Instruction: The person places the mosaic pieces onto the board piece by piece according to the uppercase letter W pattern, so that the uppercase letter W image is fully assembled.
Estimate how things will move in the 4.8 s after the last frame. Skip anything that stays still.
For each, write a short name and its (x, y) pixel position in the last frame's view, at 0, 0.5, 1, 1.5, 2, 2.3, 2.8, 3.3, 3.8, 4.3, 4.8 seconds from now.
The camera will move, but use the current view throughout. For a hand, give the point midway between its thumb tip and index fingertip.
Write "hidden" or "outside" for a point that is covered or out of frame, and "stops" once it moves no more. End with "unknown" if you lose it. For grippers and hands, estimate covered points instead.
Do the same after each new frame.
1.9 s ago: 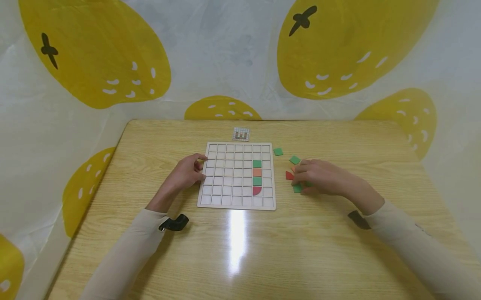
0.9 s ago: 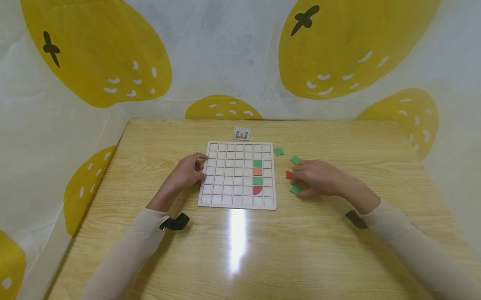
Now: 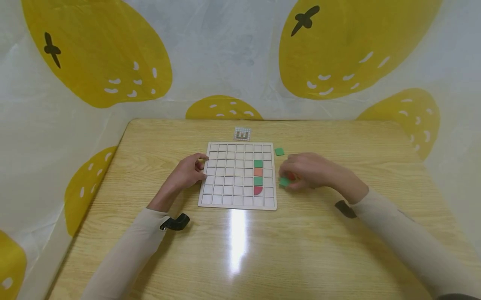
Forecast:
green square mosaic tile: (284, 182) (272, 180) (263, 181) (256, 182) (249, 186) (248, 190) stops
right hand: (292, 184) (279, 181) (270, 181) (261, 184) (256, 188) (254, 190) (257, 190) (276, 182) (297, 180) (311, 179) (315, 177)

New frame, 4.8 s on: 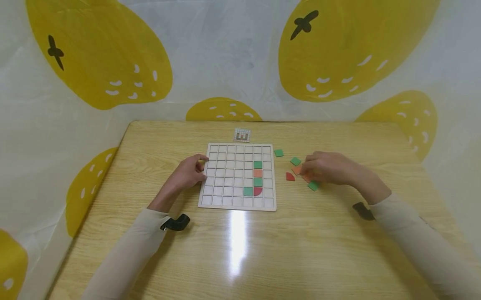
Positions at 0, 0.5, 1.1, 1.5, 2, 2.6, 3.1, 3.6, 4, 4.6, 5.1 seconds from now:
orange square mosaic tile: (307, 178) (306, 178) (303, 178) (301, 178) (300, 178) (290, 173) (279, 172) (268, 172) (259, 175) (250, 180) (244, 185)
right hand: (314, 179) (315, 179) (309, 179) (308, 179) (306, 178) (297, 175) (285, 174) (274, 174) (266, 176) (256, 182) (250, 186)

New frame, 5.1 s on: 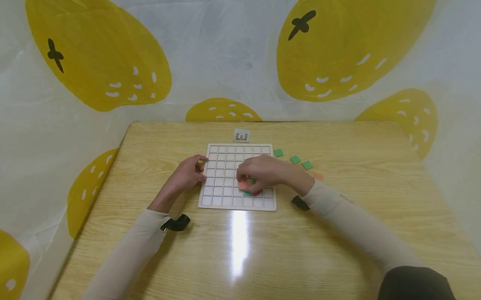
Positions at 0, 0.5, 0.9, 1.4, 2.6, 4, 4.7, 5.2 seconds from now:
green square mosaic tile: (311, 189) (311, 189) (311, 189) (311, 189) (311, 189) (307, 189) (303, 188) (299, 182)
right hand: (249, 186) (245, 191) (243, 192) (250, 188) (298, 184) (315, 192) (311, 191) (306, 186)

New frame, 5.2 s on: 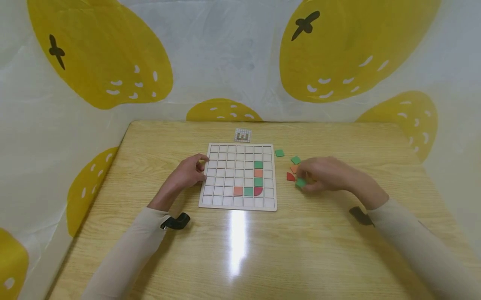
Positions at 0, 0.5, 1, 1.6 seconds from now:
green square mosaic tile: (301, 182) (287, 177) (275, 174) (263, 174)
right hand: (307, 186) (295, 179) (280, 177) (270, 176)

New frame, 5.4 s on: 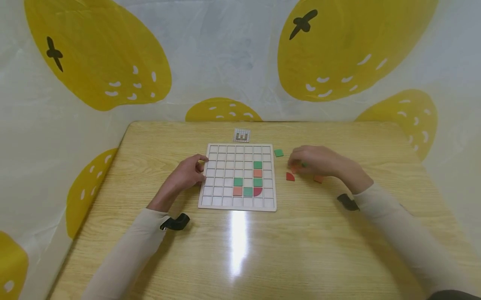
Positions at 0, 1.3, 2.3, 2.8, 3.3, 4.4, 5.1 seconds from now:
orange square mosaic tile: (295, 168) (296, 170) (293, 166) (281, 162) (269, 163) (247, 169) (239, 172)
right hand: (299, 171) (303, 173) (301, 169) (288, 164) (274, 164) (252, 171) (243, 173)

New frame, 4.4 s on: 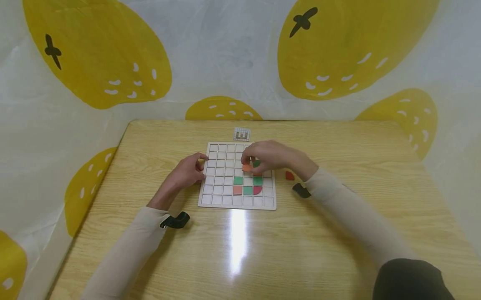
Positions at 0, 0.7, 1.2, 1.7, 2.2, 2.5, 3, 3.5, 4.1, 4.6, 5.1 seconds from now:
orange square mosaic tile: (247, 167) (239, 171) stops
right hand: (252, 170) (243, 172) (243, 173) (252, 168) (267, 166) (276, 165) (290, 166) (302, 167) (311, 167) (317, 167) (319, 170)

